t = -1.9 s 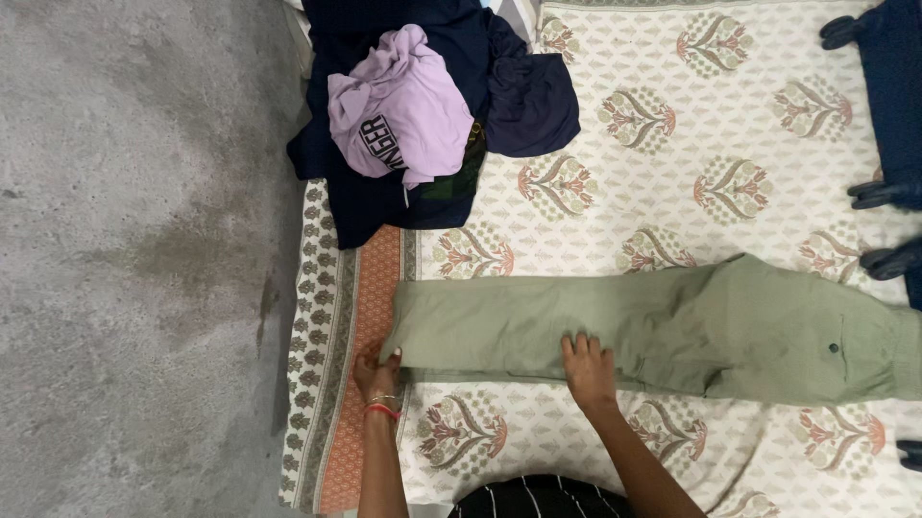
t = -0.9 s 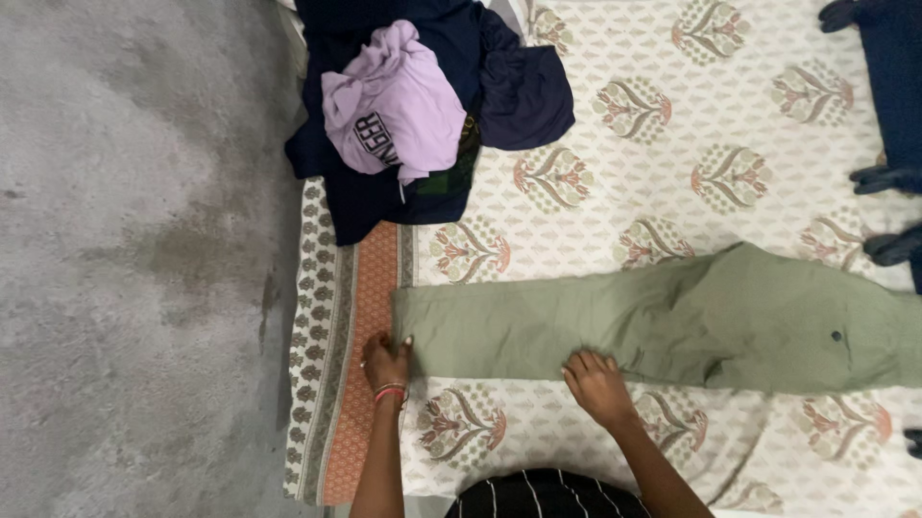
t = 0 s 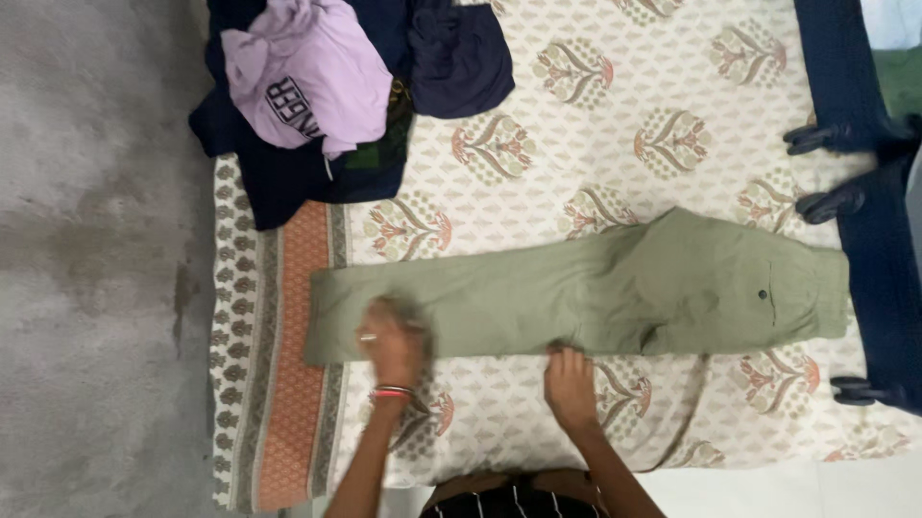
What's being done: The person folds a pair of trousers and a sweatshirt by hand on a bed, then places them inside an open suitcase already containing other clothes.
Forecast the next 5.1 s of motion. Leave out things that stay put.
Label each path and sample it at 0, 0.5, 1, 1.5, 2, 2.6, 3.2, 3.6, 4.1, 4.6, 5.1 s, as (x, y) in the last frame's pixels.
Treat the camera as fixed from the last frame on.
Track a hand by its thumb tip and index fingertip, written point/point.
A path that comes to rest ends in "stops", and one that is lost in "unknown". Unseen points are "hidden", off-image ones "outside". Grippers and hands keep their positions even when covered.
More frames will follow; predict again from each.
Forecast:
olive green cargo trousers: (598, 295) (616, 294) (624, 292) (622, 285) (626, 280) (614, 280) (618, 284) (603, 284) (555, 289) (519, 293) (500, 316)
left hand: (414, 326)/(382, 293) (524, 351)/(531, 315) (541, 339)/(535, 313) (597, 238)/(599, 235) (578, 230)/(578, 226) (658, 290)/(630, 254) (593, 293)/(573, 257) (428, 312)/(414, 281) (335, 310)/(313, 307) (332, 310)/(328, 304) (261, 346)/(240, 342)
right hand: (549, 367)/(552, 352) (595, 358)/(605, 335) (622, 360)/(633, 337) (631, 353)/(629, 345) (710, 249)/(727, 222) (769, 241)/(783, 217) (634, 303)/(659, 268) (643, 285)/(660, 257) (496, 303)/(511, 272) (419, 325)/(437, 282) (355, 351)/(368, 309)

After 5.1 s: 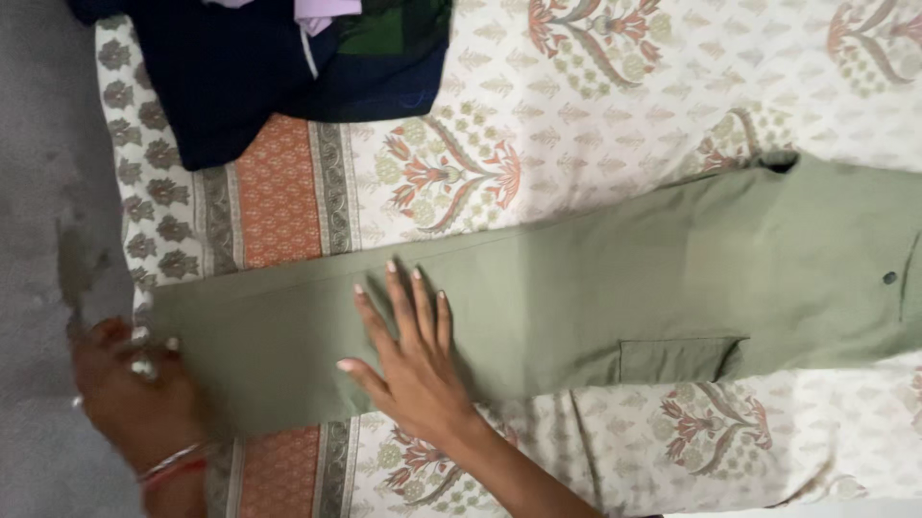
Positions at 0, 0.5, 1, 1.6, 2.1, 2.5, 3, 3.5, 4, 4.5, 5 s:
olive green cargo trousers: (576, 299) (597, 304) (635, 302) (701, 289) (717, 283) (700, 294) (675, 302) (715, 301) (669, 303) (729, 300) (744, 298)
left hand: (178, 341)/(135, 336) (652, 324)/(654, 271) (742, 253)/(719, 191) (810, 305)/(778, 249) (817, 204)/(807, 141) (877, 286)/(870, 228) (870, 296)/(859, 239) (882, 295)/(865, 237) (912, 295)/outside (818, 275)/(791, 267) (768, 300)/(738, 294)
right hand: (348, 364)/(368, 285) (765, 245)/(750, 200) (802, 135)/(798, 134) (880, 228)/(906, 178) outside outside outside outside outside (897, 380)/(904, 330) outside

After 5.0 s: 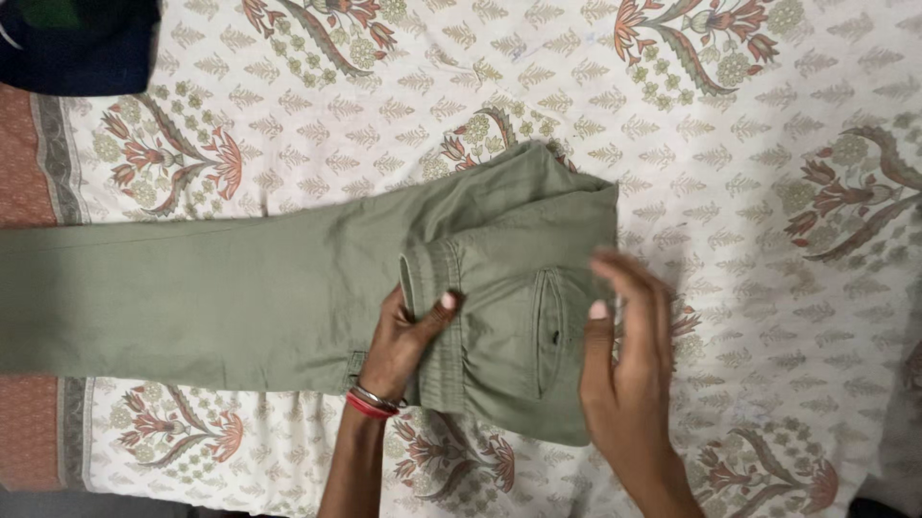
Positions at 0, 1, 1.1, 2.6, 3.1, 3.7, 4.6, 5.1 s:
olive green cargo trousers: (367, 295) (358, 301) (357, 303) (452, 330) (323, 330) (283, 307) (297, 295) (408, 316)
left hand: (456, 302)/(455, 293) (510, 318)/(479, 258) (510, 317)/(478, 257) (543, 347)/(541, 274) (362, 318)/(420, 283) (343, 310)/(363, 269) (341, 287)/(365, 260) (504, 478)/(540, 351)
right hand: (589, 317)/(577, 276) (532, 268)/(541, 216) (532, 272)/(552, 216) (553, 430)/(579, 359) (350, 386)/(431, 306) (377, 310)/(394, 276) (409, 281)/(453, 232) (618, 325)/(611, 298)

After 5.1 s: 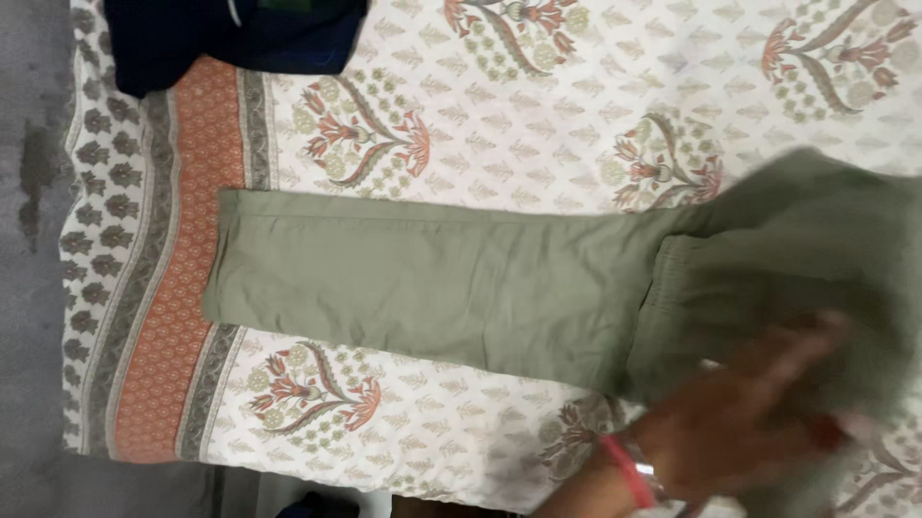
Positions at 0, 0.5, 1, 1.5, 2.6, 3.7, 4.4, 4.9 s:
olive green cargo trousers: (605, 302) (595, 309) (555, 305) (504, 296) (636, 308) (707, 314) (732, 316) (743, 308)
left hand: (820, 438)/(799, 330) (555, 350)/(546, 312) (275, 277)/(219, 260) (255, 279)/(231, 269) (459, 287)/(432, 227) (615, 380)/(594, 292) (775, 364)/(794, 290) (748, 355)/(749, 279)
right hand: (785, 329)/(755, 309) (837, 364)/(865, 351) (412, 317)/(439, 264) (358, 282)/(382, 248) (560, 304)/(563, 281) (594, 289)/(593, 257) (817, 329)/(789, 306) (849, 296)/(889, 273)

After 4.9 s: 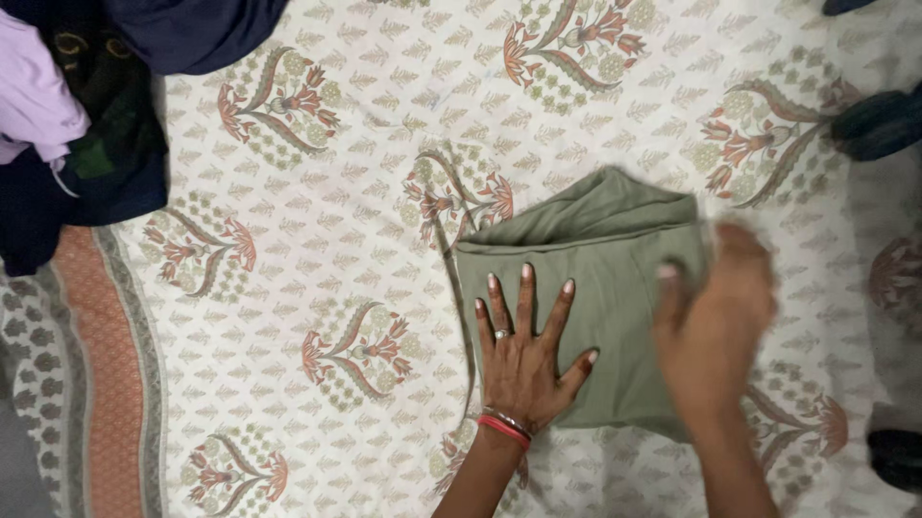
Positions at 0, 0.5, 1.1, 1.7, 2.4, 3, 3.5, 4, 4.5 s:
olive green cargo trousers: (588, 305) (586, 315) (600, 303) (600, 303) (601, 304) (698, 254) (606, 270) (595, 268) (623, 311)
left hand: (591, 354)/(567, 283) (590, 366)/(573, 290) (589, 375)/(560, 300) (591, 373)/(560, 299) (645, 344)/(572, 297) (528, 328)/(586, 257) (463, 343)/(538, 329) (550, 342)/(501, 337) (565, 399)/(557, 375)
right hand: (659, 274)/(691, 240) (598, 288)/(617, 235) (613, 331)/(660, 277) (619, 329)/(670, 274) (675, 328)/(679, 294) (734, 390)/(725, 280) (644, 401)/(616, 354) (650, 320)/(736, 281) (705, 367)/(713, 330)

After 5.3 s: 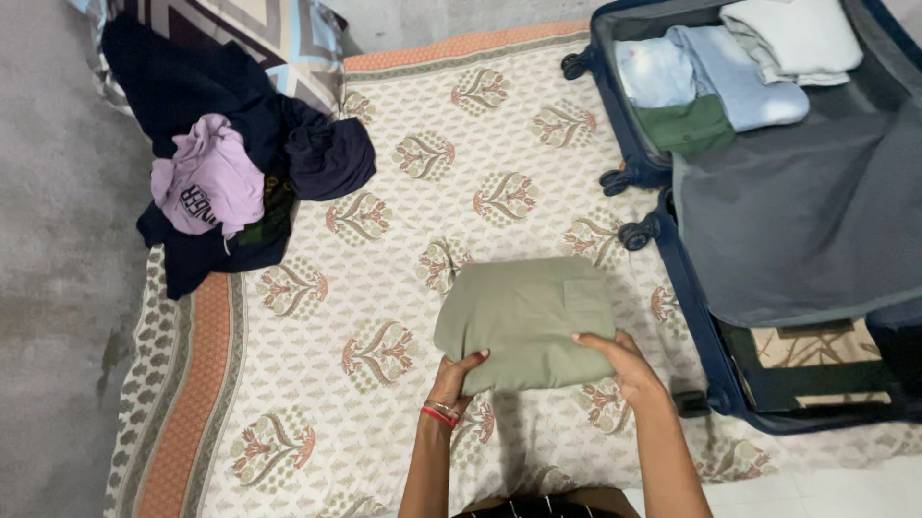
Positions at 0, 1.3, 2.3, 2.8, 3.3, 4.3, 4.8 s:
olive green cargo trousers: (526, 324) (783, 267) (913, 123) (874, 72) (767, 104) (812, 73) (836, 70)
left hand: (486, 354)/(483, 337) (728, 303)/(696, 279) (870, 129)/(837, 124) (823, 71)/(798, 72) (746, 107)/(705, 109) (809, 132)/(790, 80) (789, 147)/(779, 113)
right hand: (577, 339)/(577, 334) (844, 285)/(818, 281) outside (920, 99)/(887, 111) (807, 138)/(803, 136) (789, 117)/(806, 92) (822, 139)/(828, 120)

